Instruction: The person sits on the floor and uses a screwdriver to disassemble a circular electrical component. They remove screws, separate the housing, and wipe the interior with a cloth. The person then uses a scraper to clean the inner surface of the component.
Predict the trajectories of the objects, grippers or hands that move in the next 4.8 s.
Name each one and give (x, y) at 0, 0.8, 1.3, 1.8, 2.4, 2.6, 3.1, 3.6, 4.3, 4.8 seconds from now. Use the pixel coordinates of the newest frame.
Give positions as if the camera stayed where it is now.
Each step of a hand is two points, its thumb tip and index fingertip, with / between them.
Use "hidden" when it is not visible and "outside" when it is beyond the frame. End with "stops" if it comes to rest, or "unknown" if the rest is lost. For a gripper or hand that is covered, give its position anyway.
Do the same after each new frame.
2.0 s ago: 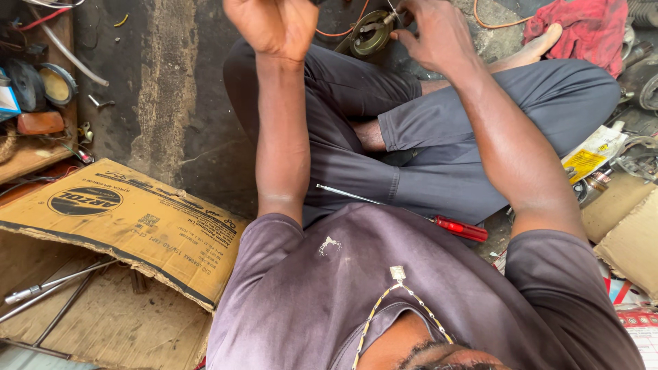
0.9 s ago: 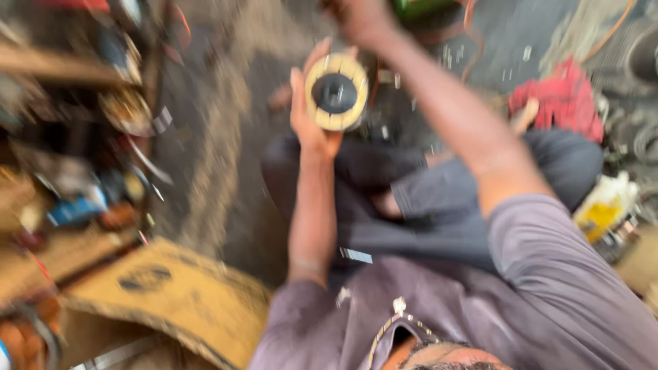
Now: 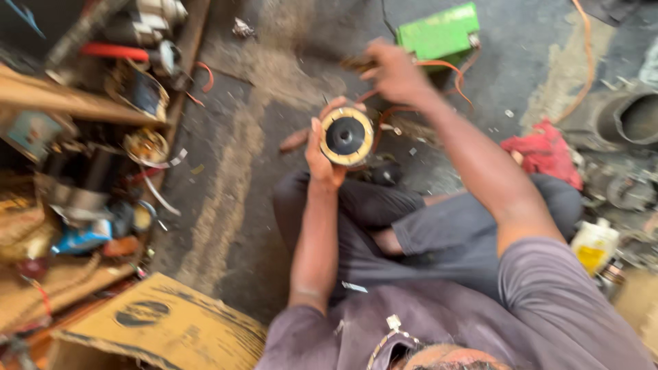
round black metal housing: (347, 137) (392, 164) (404, 171) (404, 170) (405, 170) (406, 169) (406, 170) (407, 166) (412, 176) (409, 173)
tan gasket ring: (345, 136) (394, 163) (406, 168) (404, 165) (407, 166) (407, 165) (407, 166) (407, 163) (413, 173) (411, 173)
flat yellow metal scraper blade: (350, 62) (500, 158) (501, 154) (492, 153) (492, 154) (491, 153) (472, 150) (464, 150) (452, 154) (448, 156)
left hand: (311, 117)/(340, 99) (362, 143)/(399, 131) (372, 148)/(413, 135) (368, 146)/(411, 133) (371, 145)/(413, 133) (374, 144)/(416, 135) (369, 141)/(416, 136) (369, 139)/(414, 134) (381, 146)/(427, 145) (383, 144)/(427, 146)
right hand: (367, 73)/(370, 59) (440, 160)/(439, 151) (438, 154)/(433, 150) (438, 154)/(431, 150) (442, 153)/(432, 150) (440, 154)/(432, 151) (433, 158)/(430, 159) (436, 159)/(436, 156) (433, 162)/(435, 163) (432, 171)/(436, 166)

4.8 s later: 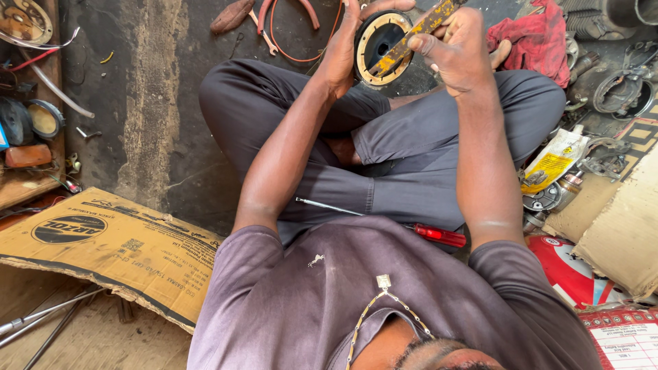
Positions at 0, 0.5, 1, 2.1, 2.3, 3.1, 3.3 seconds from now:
round black metal housing: (381, 47) (385, 59) (384, 61) (352, 26) (346, 22) (351, 35) (353, 35)
tan gasket ring: (385, 48) (394, 61) (408, 46) (432, 19) stops
left hand: outside/(406, 6) (371, 7)/(414, 25) (375, 14)/(411, 19) (333, 7)/(336, 3) outside (347, 4)/outside (347, 3)/outside
right hand: (411, 42)/(416, 38) (417, 44)/(425, 24) (452, 20)/(449, 16) outside/(484, 3) (447, 1)/outside (395, 33)/(391, 27) (381, 34)/(385, 25)

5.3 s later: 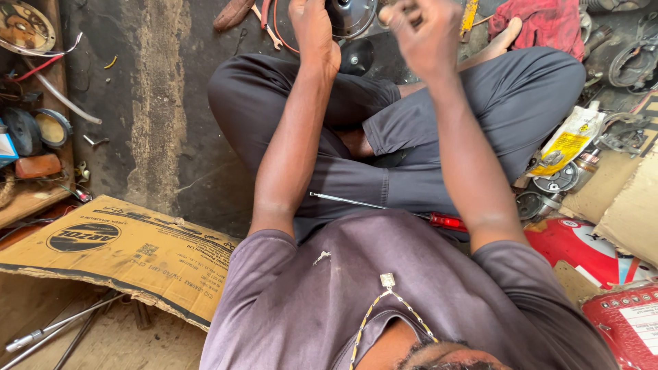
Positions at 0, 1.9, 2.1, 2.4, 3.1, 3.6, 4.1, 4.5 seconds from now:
round black metal housing: (350, 12) (381, 13) (379, 11) (378, 14) (383, 22) (383, 29) (400, 30) (385, 29)
red cloth rag: (543, 23) hidden hidden hidden (446, 32) (482, 32) (493, 31) (477, 36)
left hand: outside outside outside outside (360, 0)/outside (379, 14)/(386, 11) (380, 9)/(396, 8) (376, 8)/(395, 0)

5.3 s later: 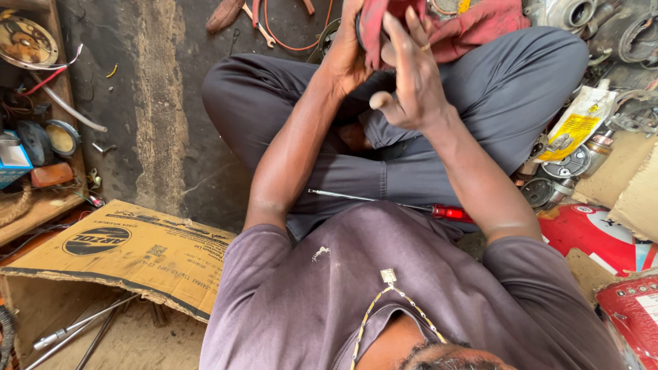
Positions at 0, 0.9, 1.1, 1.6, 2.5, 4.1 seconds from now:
round black metal housing: (362, 29) (367, 25) (349, 14) (351, 17) (356, 22) (357, 24)
red cloth rag: (458, 29) (450, 26) (449, 30) (449, 26) (480, 21) (504, 15)
left hand: outside/(399, 5) outside/(381, 2) outside outside/(365, 6) outside outside
right hand: (372, 103)/(399, 17) (406, 55)/(416, 42) (493, 27)/(517, 14) (378, 43)/(377, 5) (417, 28)/(395, 6) (401, 11)/(397, 7)

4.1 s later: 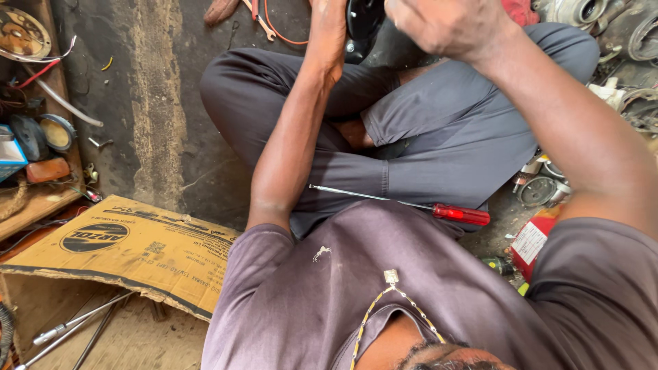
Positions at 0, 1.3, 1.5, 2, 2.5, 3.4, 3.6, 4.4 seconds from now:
red cloth rag: (517, 11) (501, 16) (498, 16) (453, 28) (402, 38) (476, 31) (469, 35) (431, 35)
left hand: outside outside outside outside outside outside/(389, 9) outside/(378, 9) outside

